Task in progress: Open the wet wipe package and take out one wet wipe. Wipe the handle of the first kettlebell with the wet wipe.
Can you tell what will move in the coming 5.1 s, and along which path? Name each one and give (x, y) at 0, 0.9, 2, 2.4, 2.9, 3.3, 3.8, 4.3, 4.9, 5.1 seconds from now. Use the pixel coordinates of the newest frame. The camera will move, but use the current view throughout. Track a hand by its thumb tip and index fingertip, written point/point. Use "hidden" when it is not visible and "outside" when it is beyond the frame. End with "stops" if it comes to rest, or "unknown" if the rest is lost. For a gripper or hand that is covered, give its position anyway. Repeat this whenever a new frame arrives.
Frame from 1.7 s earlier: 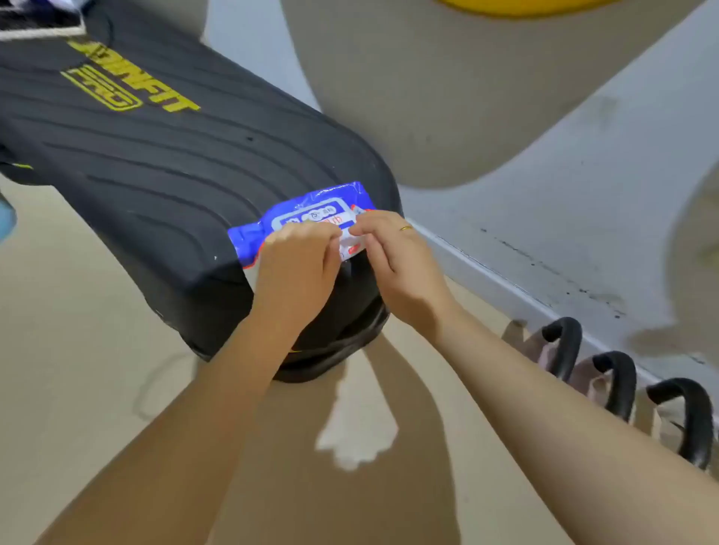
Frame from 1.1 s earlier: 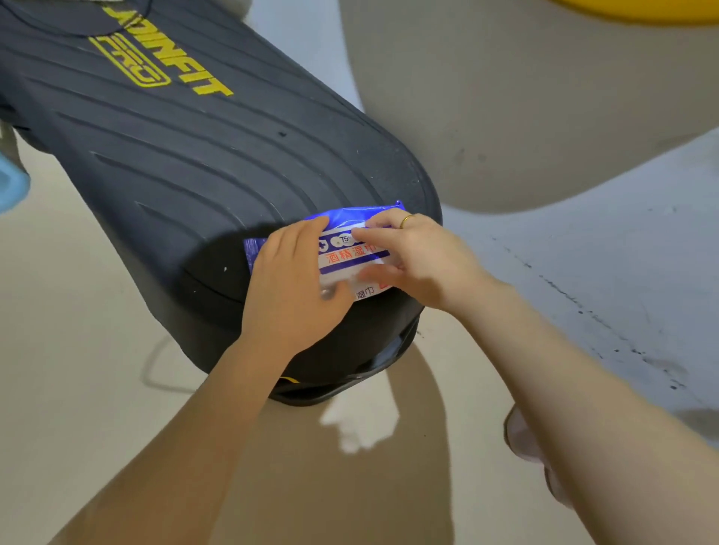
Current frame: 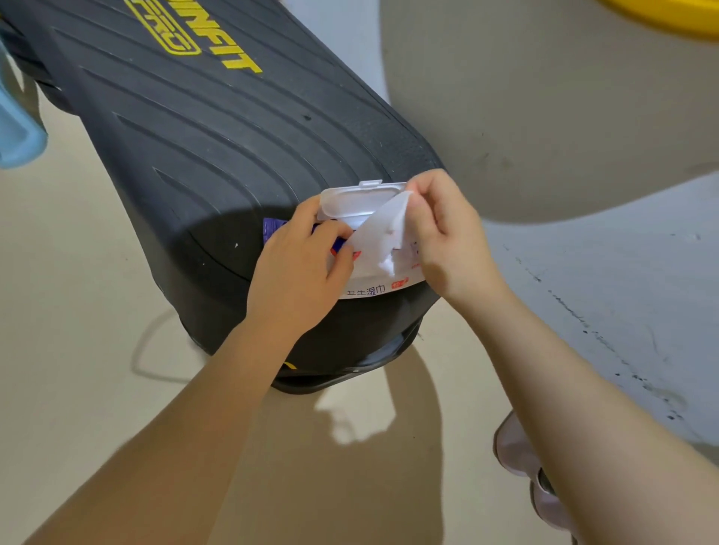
blue and white wet wipe package: (346, 249) (364, 218) stops
white wet wipe: (384, 234) (503, 406) (644, 536) outside (697, 435) (609, 420) (600, 415) (591, 409) stops
left hand: (349, 244)/(341, 236) (538, 382)/(524, 341) (647, 516)/(638, 487) (628, 534)/(617, 543) (621, 464)/(596, 438) (616, 478)/(591, 440) (615, 476)/(596, 447) (615, 476)/(598, 457) (610, 474)/(587, 454) (610, 473)/(586, 455)
right hand: (411, 196)/(402, 207) (514, 352)/(504, 378) (639, 497)/(607, 491) (670, 538)/(642, 528) (699, 457)/(691, 429) (632, 440)/(597, 401) (639, 468)/(586, 443) (625, 441)/(598, 404) (596, 431)/(587, 431) (607, 423)/(587, 424)

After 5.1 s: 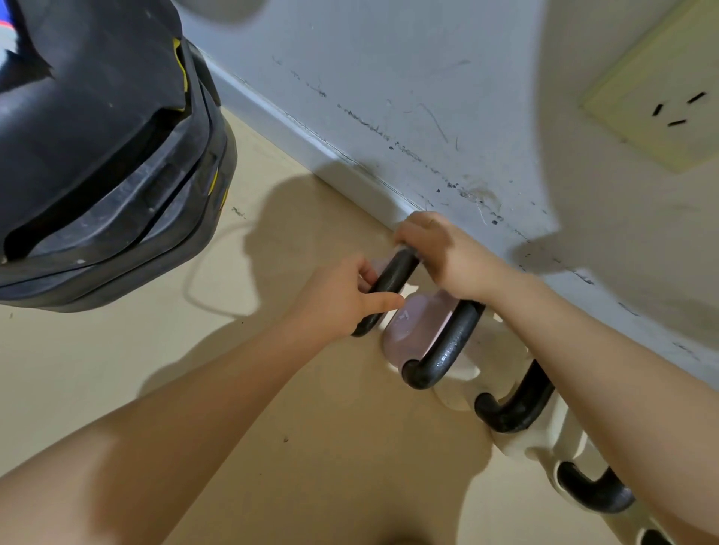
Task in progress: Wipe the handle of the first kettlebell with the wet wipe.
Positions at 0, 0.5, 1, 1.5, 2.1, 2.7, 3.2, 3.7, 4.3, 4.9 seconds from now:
white wet wipe: (401, 239) (432, 244) (419, 249) (389, 288) (379, 300) (344, 305) (387, 273) (368, 267) (376, 267) (416, 226)
left hand: (402, 299)/(378, 287) (406, 297)/(382, 287) (408, 296)/(396, 290) (359, 293)/(375, 296) (292, 273)/(338, 284) (251, 270)/(293, 285) (328, 310)/(332, 283) (371, 327)/(369, 313) (371, 330)/(365, 314) (385, 311)/(383, 292)
right hand: (416, 249)/(399, 256) (451, 222)/(425, 225) (436, 242)/(429, 251) (407, 284)/(409, 275) (341, 334)/(374, 284) (350, 374)/(380, 343) (408, 305)/(387, 264) (372, 321)/(370, 304) (405, 290)/(388, 272) (425, 201)/(410, 231)

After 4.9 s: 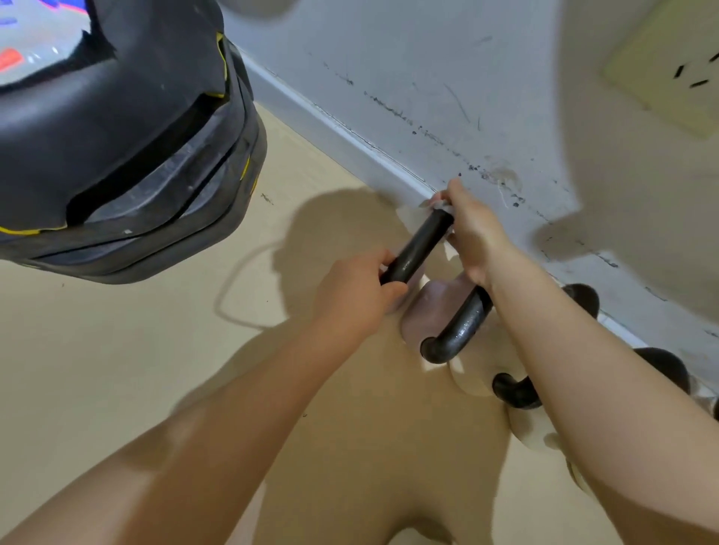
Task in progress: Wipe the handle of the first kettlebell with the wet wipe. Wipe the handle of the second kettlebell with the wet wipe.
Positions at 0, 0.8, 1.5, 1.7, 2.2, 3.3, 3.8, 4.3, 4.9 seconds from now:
white wet wipe: (438, 207) (443, 231) (371, 311) (383, 299) (409, 229) (446, 284) (455, 276) (464, 277) (490, 286)
left hand: (406, 285)/(404, 267) (406, 287)/(410, 266) (366, 238)/(380, 245) (340, 229)/(363, 239) (323, 234)/(366, 256) (456, 331)/(443, 349) (454, 343)/(431, 350) (460, 337)/(446, 345) (434, 343)/(451, 316)
right hand: (448, 183)/(432, 210) (469, 204)/(417, 223) (334, 323)/(386, 298) (347, 312)/(413, 280) (377, 266)/(383, 270) (452, 312)/(431, 303) (465, 252)/(450, 277) (484, 262)/(456, 266) (474, 301)/(476, 279)

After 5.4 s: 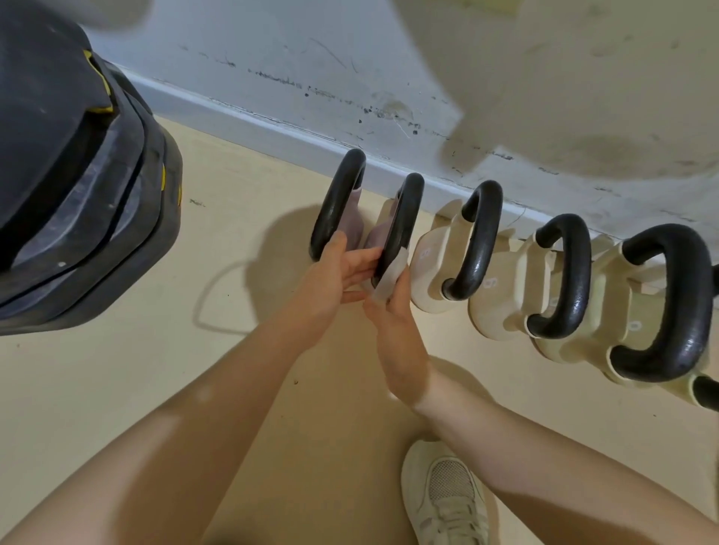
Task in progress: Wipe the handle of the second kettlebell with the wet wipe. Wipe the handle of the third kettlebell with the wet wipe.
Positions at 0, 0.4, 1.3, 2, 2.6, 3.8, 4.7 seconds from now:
white wet wipe: (389, 278) (372, 265) (397, 219) (378, 211) (397, 174) (390, 288) (536, 247)
left hand: (340, 233)/(384, 249) (306, 241)/(351, 244) (344, 242)/(366, 255) (397, 262)/(393, 253) (395, 263)/(394, 252) (371, 243)/(392, 261) (479, 261)/(469, 242)
right hand: (365, 301)/(398, 245) (363, 323)/(368, 286) (428, 209)/(388, 187) (395, 202)/(389, 209) (403, 171)/(398, 192) (380, 284)/(381, 285) (566, 238)/(540, 239)

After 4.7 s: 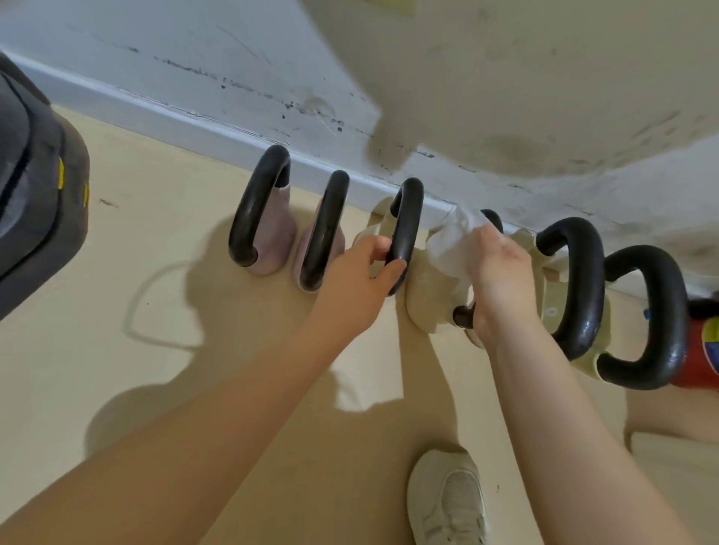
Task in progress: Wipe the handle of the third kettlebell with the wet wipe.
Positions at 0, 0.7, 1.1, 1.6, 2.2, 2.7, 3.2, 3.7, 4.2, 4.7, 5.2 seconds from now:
white wet wipe: (454, 240) (419, 211) (410, 181) (402, 186) (400, 189) (398, 192) (405, 201) (412, 211) (401, 218) (393, 243) (381, 284)
left hand: (400, 256)/(392, 238) (407, 261)/(395, 251) (409, 262)/(396, 254) (410, 264)/(401, 251) (407, 263)/(395, 252) (401, 268)/(377, 252) (399, 261)/(401, 232) (396, 259)/(395, 235) (396, 260)/(396, 237) (401, 269)/(370, 231) (361, 228)/(407, 260)
right hand: (480, 231)/(457, 233) (415, 224)/(419, 205) (418, 174)/(409, 166) (410, 154)/(399, 186) (361, 188)/(397, 217) (385, 217)/(386, 225) (400, 185)/(386, 194) (451, 191)/(427, 197) (410, 193)/(394, 212) (394, 246)/(377, 245) (377, 286)/(380, 263)

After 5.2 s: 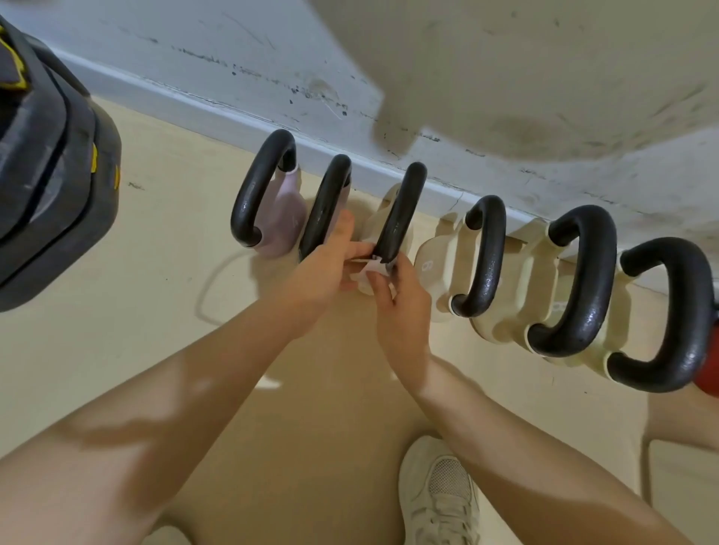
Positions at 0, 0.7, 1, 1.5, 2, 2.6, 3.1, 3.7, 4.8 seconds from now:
white wet wipe: (376, 269) (364, 238) (380, 216) (366, 242) (381, 249) (383, 207) (385, 173) (412, 204) (385, 254)
left hand: (350, 211)/(397, 244) (306, 188)/(348, 226) (299, 211)/(342, 245) (305, 219)/(345, 253) (350, 246)/(369, 252) (391, 237)/(389, 230) (411, 235)/(394, 241) (408, 232)/(397, 239) (370, 231)/(384, 243)
right hand: (371, 270)/(376, 248) (373, 264)/(367, 252) (367, 271)/(380, 261) (410, 240)/(390, 233) (418, 246)/(392, 231) (407, 221)/(394, 219) (413, 184)/(395, 189) (427, 193)/(404, 210) (371, 268)/(369, 251)

